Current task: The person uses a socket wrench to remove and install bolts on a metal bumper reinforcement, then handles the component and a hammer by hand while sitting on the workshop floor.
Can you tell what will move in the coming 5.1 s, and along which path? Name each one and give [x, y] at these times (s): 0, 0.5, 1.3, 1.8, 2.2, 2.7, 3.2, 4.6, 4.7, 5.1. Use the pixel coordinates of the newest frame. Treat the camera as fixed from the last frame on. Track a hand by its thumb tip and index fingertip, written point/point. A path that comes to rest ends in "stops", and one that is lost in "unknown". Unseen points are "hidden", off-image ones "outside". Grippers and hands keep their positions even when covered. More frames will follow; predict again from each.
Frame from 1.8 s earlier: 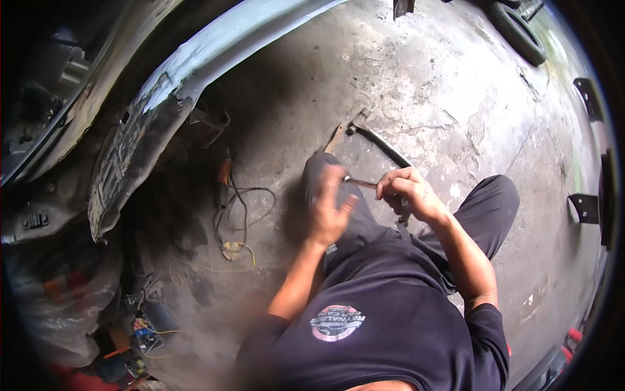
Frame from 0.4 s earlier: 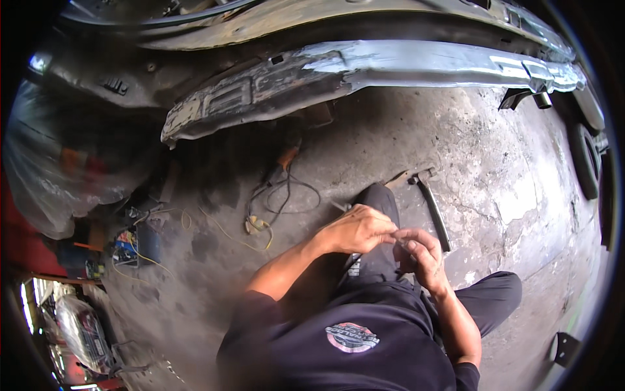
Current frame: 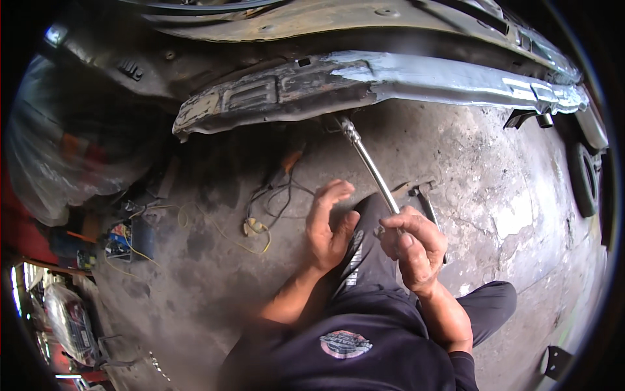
chrome ratchet socket wrench with extension: [393, 207] [375, 176] [338, 179] [360, 194] [362, 193] [352, 221] [363, 198] [365, 215] [363, 212] [369, 209]
left hand: [350, 212]/[339, 185] [367, 232]/[367, 209] [355, 228]/[362, 227] [355, 235]/[359, 238] [352, 232]/[357, 224] [312, 235]/[297, 217] [359, 228]/[364, 220] [329, 244]/[322, 230] stops
right hand: [403, 235]/[385, 221] [375, 212]/[359, 192] [343, 217]/[331, 196] [353, 222]/[336, 209] [363, 218]/[343, 206] [365, 218]/[344, 177] [340, 213]/[335, 174] [365, 215]/[353, 161] [358, 215]/[349, 160] [370, 222]/[338, 170]

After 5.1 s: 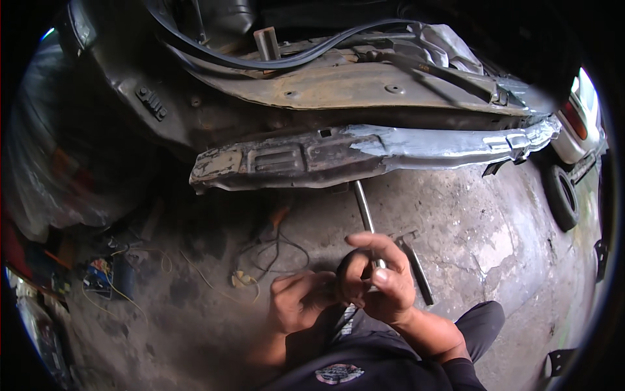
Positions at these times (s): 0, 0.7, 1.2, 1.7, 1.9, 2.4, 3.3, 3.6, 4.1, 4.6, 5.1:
chrome ratchet socket wrench with extension: [376, 262] [374, 236] [366, 251] [370, 221] [381, 271] [382, 278] [389, 271] [380, 275] [387, 254] [378, 276] [368, 267]
left hand: [340, 295]/[333, 281] [370, 288]/[366, 280] [445, 260]/[444, 221] [366, 241]/[376, 230] [371, 236]/[378, 233] [367, 235]/[379, 231] [368, 221]/[384, 220] [360, 228]/[376, 223] [365, 218]/[379, 213] [358, 211]/[373, 215] [351, 217]/[367, 214]
right hand: [384, 272]/[354, 231] [369, 268]/[362, 269] [351, 274]/[352, 241] [346, 288]/[370, 226] [365, 290]/[397, 249] [401, 270]/[432, 223] [394, 306]/[365, 298] [403, 281]/[410, 245] [372, 298]/[357, 268] [390, 311]/[356, 290] [363, 297]/[361, 256]

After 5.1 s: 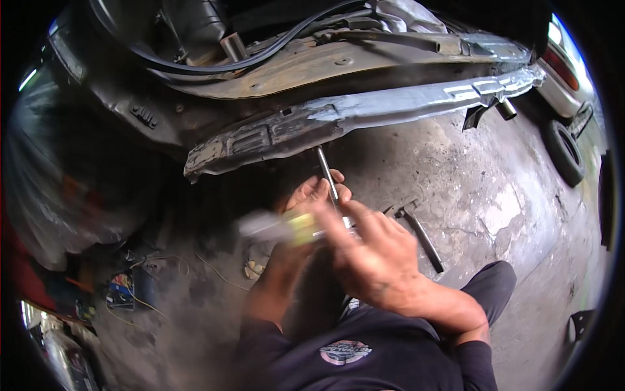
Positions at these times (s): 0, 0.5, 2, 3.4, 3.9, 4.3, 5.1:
chrome ratchet socket wrench with extension: [344, 223] [366, 228] [287, 236] [218, 176] [216, 197] [222, 198] [222, 220]
left hand: [323, 180]/[340, 176] [332, 173]/[349, 172] [229, 175]/[254, 166] [212, 211]/[200, 206] [206, 206]/[208, 210] [205, 206]/[208, 210] [223, 223]/[195, 216]
right hand: [343, 252]/[327, 207] [356, 296]/[361, 267] [289, 250]/[268, 228] [278, 244]/[271, 223] [254, 246]/[265, 251] [259, 243]/[268, 246] [255, 235]/[290, 241]

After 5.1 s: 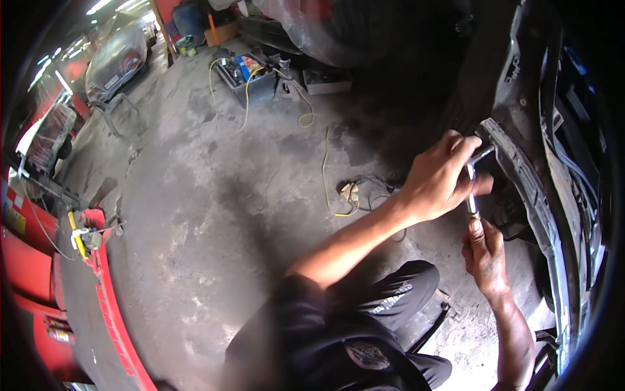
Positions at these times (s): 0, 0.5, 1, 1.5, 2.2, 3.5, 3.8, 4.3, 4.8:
chrome ratchet socket wrench with extension: [472, 181] [457, 200] [465, 143] [446, 163] [445, 167] [450, 166] [444, 165] [448, 170] [443, 167]
left hand: [479, 188]/[474, 157] [452, 205]/[451, 182] [472, 154]/[459, 155] [445, 182]/[474, 164] [455, 186]/[450, 149] [445, 126]/[432, 109] [432, 146]/[410, 116] [452, 188]/[452, 157] [461, 163]/[450, 152]
right hand: [471, 216]/[463, 242] [470, 223]/[456, 232] [477, 182]/[459, 165] [462, 152]/[450, 153] [458, 171]/[443, 166] [466, 169]/[449, 159] [466, 158]/[452, 156] [464, 165]/[453, 159] [427, 228]/[429, 215]

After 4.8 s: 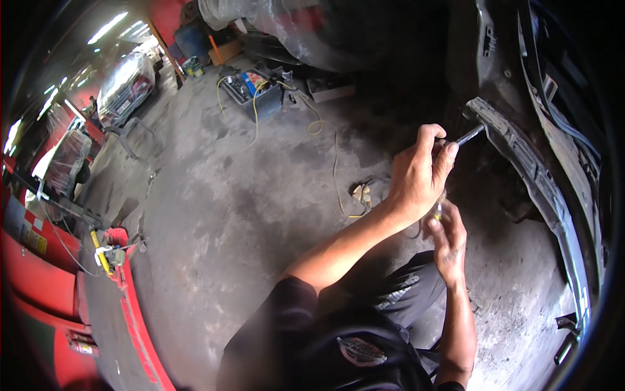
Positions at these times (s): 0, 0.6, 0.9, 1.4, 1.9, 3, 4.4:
chrome ratchet socket wrench with extension: [441, 154] [464, 148] [448, 131] [453, 128] [452, 153] [451, 154] [443, 169]
left hand: [454, 147]/[444, 137] [465, 162]/[461, 135] [461, 150]/[442, 105] [435, 172]/[454, 167] [457, 178]/[464, 147] [435, 176]/[457, 155] [451, 150]/[449, 139]
right hand: [433, 218]/[436, 205] [531, 145]/[547, 121] [457, 43]/[452, 21] [441, 55]/[432, 33] [484, 169]/[480, 154] [485, 66]/[492, 28] [456, 242]/[469, 227]

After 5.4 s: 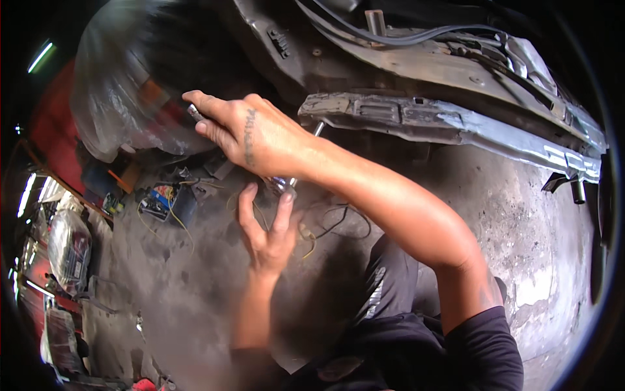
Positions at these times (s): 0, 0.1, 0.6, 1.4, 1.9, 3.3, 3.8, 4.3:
chrome ratchet socket wrench with extension: [279, 182] [277, 184] [285, 192] [301, 191] [284, 188] [282, 191] [291, 191] [384, 249]
left hand: [302, 204]/[275, 183] [281, 202]/[287, 185] [298, 196]/[270, 176] [311, 194]/[286, 173] [262, 173]/[273, 171] [282, 189]/[273, 177] [294, 194]/[287, 182] [291, 111]/[299, 108]
right hand: [204, 125]/[198, 99] [201, 129]/[195, 103] [324, 198]/[317, 178] [368, 210]/[374, 187] [319, 190]/[318, 157] [310, 217]/[301, 191] [331, 225]/[323, 193] [382, 258]/[384, 238]

